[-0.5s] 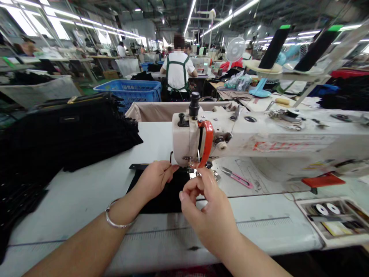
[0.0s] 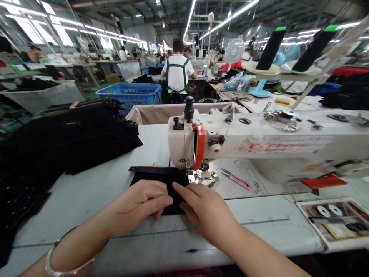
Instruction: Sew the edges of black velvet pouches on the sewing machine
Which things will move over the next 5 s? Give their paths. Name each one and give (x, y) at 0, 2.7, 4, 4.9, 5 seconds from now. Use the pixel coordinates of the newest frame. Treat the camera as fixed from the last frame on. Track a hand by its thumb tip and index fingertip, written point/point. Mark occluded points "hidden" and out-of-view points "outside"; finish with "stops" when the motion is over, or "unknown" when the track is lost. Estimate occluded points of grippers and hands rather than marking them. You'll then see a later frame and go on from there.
black velvet zipper pouch: (159, 182) (153, 187) (153, 187) (159, 190) (159, 189)
left hand: (173, 201)/(156, 224) (182, 194)/(189, 183) (181, 193)/(188, 187) (180, 177)/(179, 180) (182, 181)/(179, 180)

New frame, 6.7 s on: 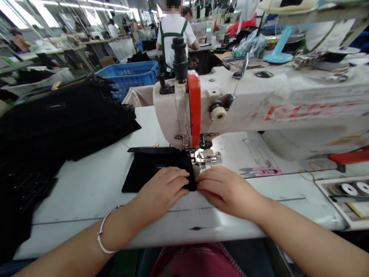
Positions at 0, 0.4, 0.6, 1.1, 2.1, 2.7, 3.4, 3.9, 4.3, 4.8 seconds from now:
black velvet zipper pouch: (158, 168) (159, 166) (158, 168) (157, 166) (159, 160) (161, 161) (162, 161) (160, 159) (157, 149) (153, 143)
left hand: (188, 191)/(192, 183) (172, 176)/(178, 175) (180, 186)/(188, 181) (182, 181)/(192, 173) (184, 173)/(193, 167) (185, 180)/(193, 177) (187, 178)/(194, 178) (185, 180)/(192, 178) (184, 166)/(190, 166) (183, 158)/(189, 157)
right hand: (205, 192)/(197, 193) (201, 194)/(190, 188) (201, 195)/(194, 192) (201, 197)/(193, 194) (197, 189)/(192, 184) (200, 188)/(197, 187) (205, 183)/(198, 184) (205, 186)/(191, 180) (201, 177)/(192, 167) (201, 175)/(192, 167)

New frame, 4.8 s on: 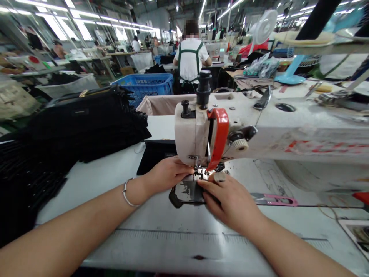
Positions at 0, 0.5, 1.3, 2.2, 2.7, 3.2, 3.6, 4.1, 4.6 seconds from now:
black velvet zipper pouch: (161, 154) (164, 218) (178, 224) (174, 202) (169, 200) (176, 212) stops
left hand: (190, 173)/(195, 173) (192, 186)/(197, 184) (184, 187)/(198, 181) (154, 214)/(144, 192) unknown
right hand: (207, 194)/(198, 184) (209, 194)/(200, 187) (208, 206)/(199, 203) (195, 236)/(192, 215) (184, 202)/(187, 192) outside/(198, 270) outside/(204, 276) outside (248, 253)/(241, 241)

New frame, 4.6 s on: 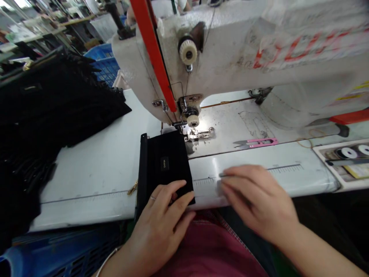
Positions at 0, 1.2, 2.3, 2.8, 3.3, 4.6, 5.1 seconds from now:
black velvet zipper pouch: (165, 169) (163, 161) (163, 168) (163, 166) (164, 168) (161, 154) (160, 138)
pink thread snips: (256, 143) (188, 204) (254, 153) (252, 146) stops
left hand: (182, 205)/(194, 195) (173, 191)/(182, 193) (180, 202)/(187, 196) (172, 200)/(180, 199) (181, 207)/(190, 200) (178, 194)/(189, 188) (176, 172)/(186, 169)
right hand: (229, 186)/(223, 178) (190, 212)/(191, 217) (240, 157)/(249, 155) (197, 207)/(193, 205) (199, 212)/(193, 211) (193, 193)/(184, 191) (190, 172)/(182, 169)

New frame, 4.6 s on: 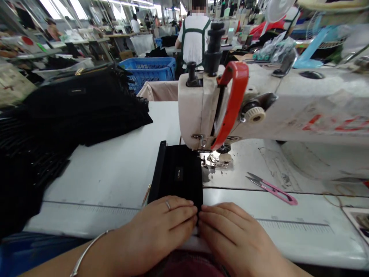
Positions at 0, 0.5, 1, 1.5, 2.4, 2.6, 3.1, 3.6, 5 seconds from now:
black velvet zipper pouch: (178, 177) (179, 158) (176, 147) (174, 133) (157, 157) (156, 159) (166, 185) (168, 179) (168, 146)
left hand: (190, 230)/(202, 223) (189, 200)/(199, 199) (191, 179)/(197, 179) (192, 157)/(197, 160) (194, 169)/(200, 166) (189, 163)/(196, 162) (198, 189)/(202, 174) (200, 203)/(203, 185) (189, 169)/(194, 165)
right hand: (209, 235)/(197, 227) (205, 205)/(196, 198) (204, 186)/(197, 178) (205, 178)/(199, 169) (204, 178)/(198, 170) (205, 180)/(198, 173) (212, 184)/(198, 180) (216, 186)/(201, 184) (218, 165)/(222, 169)

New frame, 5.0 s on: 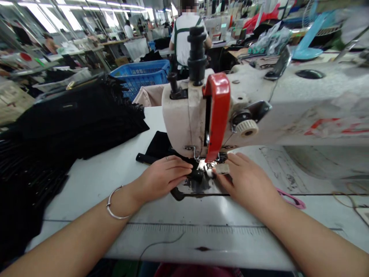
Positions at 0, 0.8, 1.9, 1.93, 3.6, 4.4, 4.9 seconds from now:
left hand: (188, 177)/(193, 172) (193, 178)/(200, 177) (196, 167)/(199, 168) (196, 167)/(199, 167) outside unknown
right hand: (218, 170)/(223, 173) (207, 182)/(201, 179) (207, 173)/(202, 169) (207, 173)/(202, 169) unknown

